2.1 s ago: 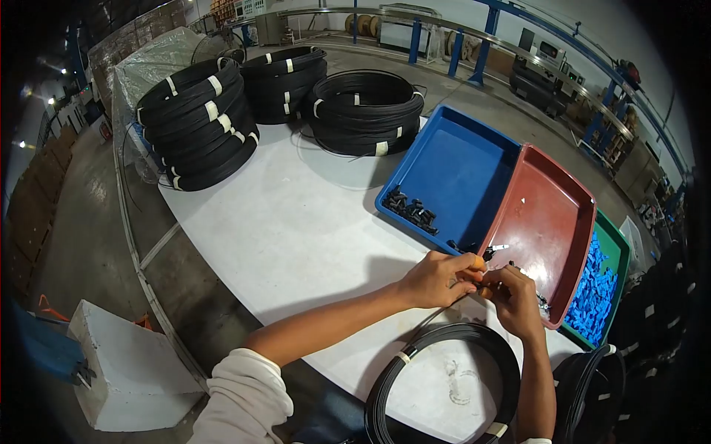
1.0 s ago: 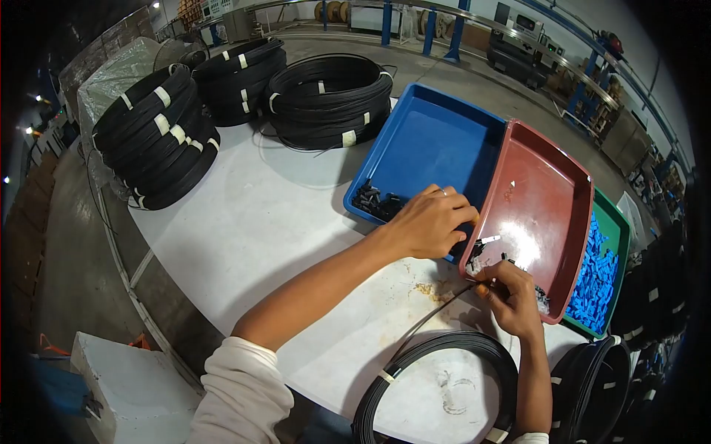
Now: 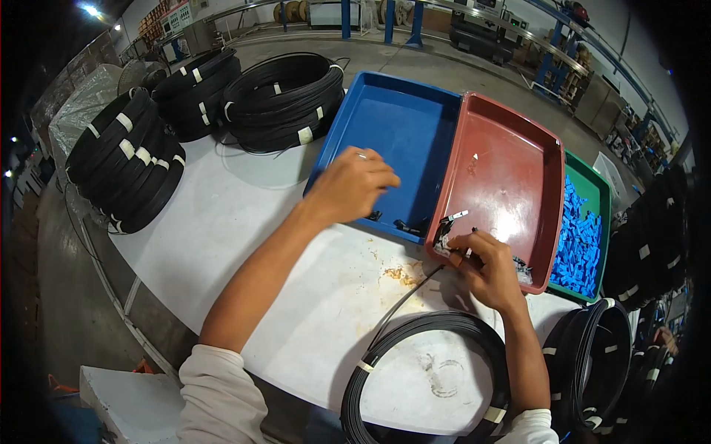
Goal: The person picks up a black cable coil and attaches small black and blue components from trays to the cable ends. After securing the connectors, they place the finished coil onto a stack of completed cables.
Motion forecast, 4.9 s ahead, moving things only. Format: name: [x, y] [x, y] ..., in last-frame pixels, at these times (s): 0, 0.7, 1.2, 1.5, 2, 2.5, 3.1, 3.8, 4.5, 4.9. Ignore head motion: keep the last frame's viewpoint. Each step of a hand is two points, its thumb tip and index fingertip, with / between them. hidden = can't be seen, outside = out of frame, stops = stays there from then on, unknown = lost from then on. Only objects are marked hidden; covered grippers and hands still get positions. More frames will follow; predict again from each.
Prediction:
black cable coil with tape bands: [425, 384] [427, 386] [425, 385] [422, 384] [419, 380] [421, 385] [426, 391] [426, 383] [435, 395] [436, 398]
small black connector boot: hidden hidden hidden hidden hidden hidden hidden hidden [474, 263] [475, 290]
left hand: [382, 192]/[391, 186] [449, 236]/[454, 241] [454, 225]/[457, 217] [456, 215]/[461, 207] [351, 228]/[353, 221] [411, 277]/[418, 269] [319, 186]/[329, 183] [335, 183]/[338, 177] [468, 269]/[475, 254] [469, 295]/[472, 280]
right hand: [457, 259]/[454, 247] [491, 230]/[493, 226] [486, 235]/[487, 230] [473, 244]/[474, 235] [449, 267]/[448, 250] [429, 273]/[431, 259] [463, 266]/[461, 256] [468, 267]/[464, 259] [505, 292]/[502, 283] [501, 305]/[502, 299]

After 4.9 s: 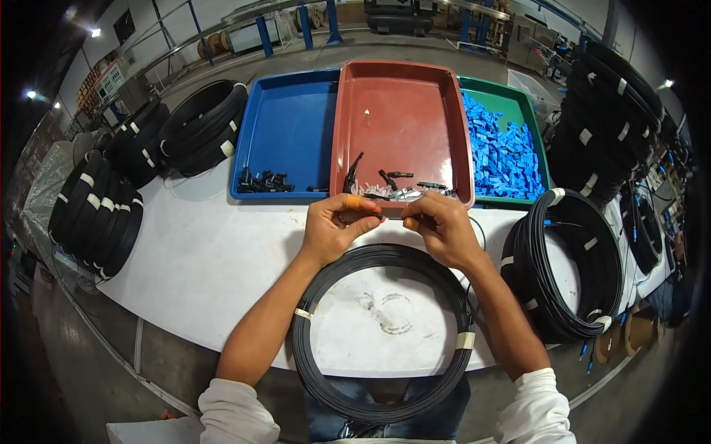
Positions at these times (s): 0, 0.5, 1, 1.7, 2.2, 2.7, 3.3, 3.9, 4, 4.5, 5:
small black connector boot: [379, 215] [380, 223] [387, 232] hidden hidden hidden hidden hidden hidden hidden hidden
black connector body with white tip: [401, 174] [401, 174] [401, 174] [401, 174] [404, 174] [378, 180] [363, 223] [354, 221] hidden hidden hidden
left hand: [374, 221]/[372, 207] [379, 232]/[375, 216] [382, 241]/[381, 224] [357, 177]/[362, 167] [381, 183]/[390, 178] [373, 190]/[381, 174] [365, 234]/[367, 214] [358, 231]/[356, 212] [352, 226]/[350, 212] [351, 234]/[352, 218] [358, 236]/[357, 224]
right hand: [414, 223]/[409, 216] [415, 228]/[407, 220] [406, 233]/[394, 224] [402, 238]/[392, 226] [405, 241]/[394, 226] [405, 236]/[398, 222] [403, 239]/[395, 229] [399, 235]/[391, 225] [395, 229]/[387, 220] [377, 222]/[373, 216] [381, 225]/[372, 218]

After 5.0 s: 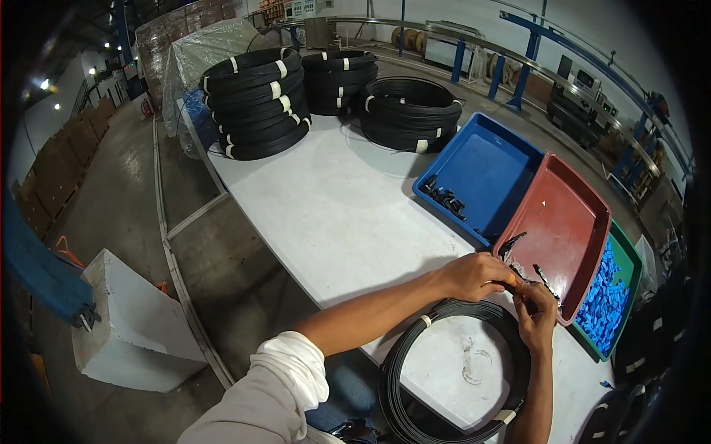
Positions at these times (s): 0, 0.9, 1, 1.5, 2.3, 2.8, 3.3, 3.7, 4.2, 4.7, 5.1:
left hand: [503, 294]/[510, 285] [501, 296]/[501, 291] [504, 293]/[503, 288] [503, 295]/[498, 291] [504, 289]/[527, 278] [502, 286]/[535, 267] [505, 287]/[525, 272] stops

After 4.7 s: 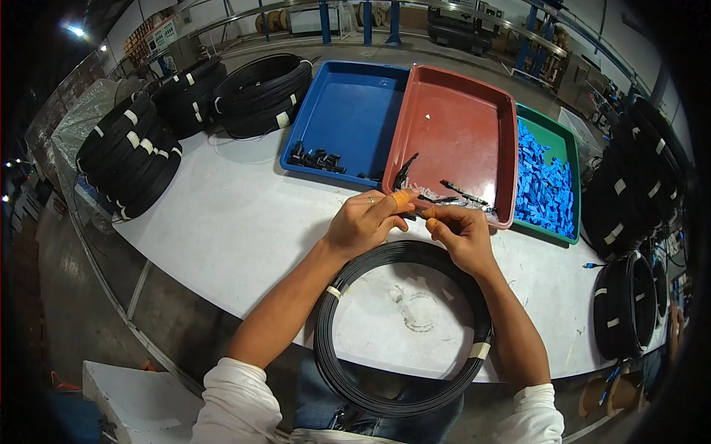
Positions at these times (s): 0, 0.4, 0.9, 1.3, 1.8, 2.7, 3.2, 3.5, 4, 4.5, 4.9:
black connector body with white tip: [408, 215] [410, 218] [410, 220] [406, 219] [401, 214] [403, 215] [415, 219] [417, 220] stops
left hand: [403, 218]/[407, 196] [404, 221]/[410, 196] [403, 221]/[412, 196] [408, 229]/[411, 187] [407, 222]/[399, 177] [418, 224]/[409, 199] [418, 226]/[418, 208] [414, 218]/[412, 211] [412, 223]/[412, 213] [409, 219]/[412, 215] [414, 223]/[412, 217]

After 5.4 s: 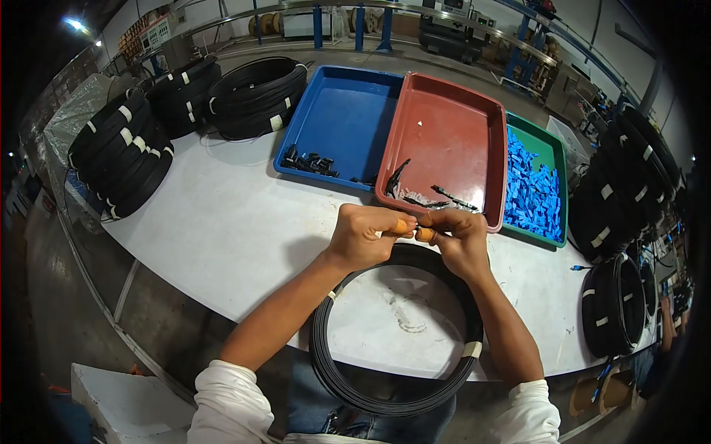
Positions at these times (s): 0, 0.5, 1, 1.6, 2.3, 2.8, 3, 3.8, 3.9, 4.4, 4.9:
black connector body with white tip: [417, 228] [414, 229] [411, 216] [398, 219] [420, 222] [413, 228] [412, 222] [415, 230] [410, 217] [407, 214] [420, 223]
left hand: [404, 226]/[405, 223] [396, 223]/[405, 225] [404, 220]/[397, 185] [391, 216]/[389, 179] [410, 225]/[412, 214] [397, 224]/[401, 226] [396, 223]/[400, 221] [401, 228]/[406, 232] [397, 219]/[397, 218] [397, 217]/[398, 215] [403, 226]/[406, 222]
right hand: [423, 234]/[421, 224] [414, 234]/[417, 223] [430, 222]/[430, 215] [441, 236]/[410, 217] [435, 226]/[432, 212] [424, 234]/[425, 224] [429, 226]/[426, 222] [418, 236]/[423, 228] [419, 222]/[424, 217] [426, 220]/[424, 219] [426, 233]/[433, 225]

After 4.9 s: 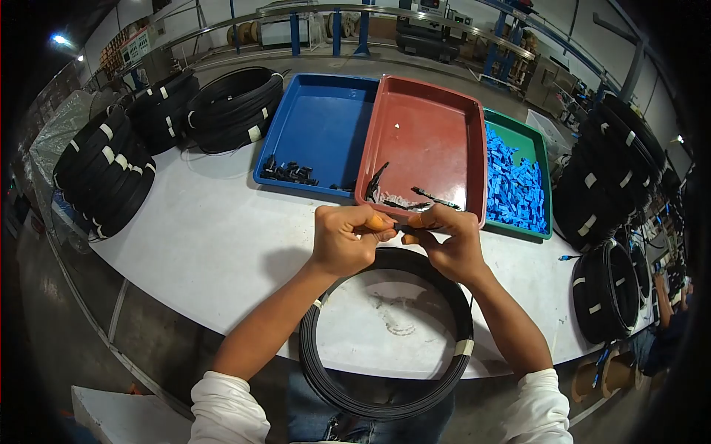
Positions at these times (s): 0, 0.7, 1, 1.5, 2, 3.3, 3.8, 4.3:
black connector body with white tip: [400, 226] [426, 218] [427, 223] [425, 233] [424, 235] [428, 246] [425, 251] [421, 253]
left hand: [383, 230]/[386, 227] [361, 204]/[367, 185] [378, 189]/[389, 187] [378, 189]/[382, 191] [381, 193]/[388, 194] [405, 248]/[406, 241] [406, 256]/[409, 247] [408, 256]/[414, 192]
right hand: [407, 236]/[414, 227] [452, 233]/[440, 215] [460, 237]/[440, 225] [458, 250]/[437, 233] [455, 253]/[436, 233] [461, 262]/[444, 243] [460, 267]/[441, 248] [450, 267]/[436, 251]

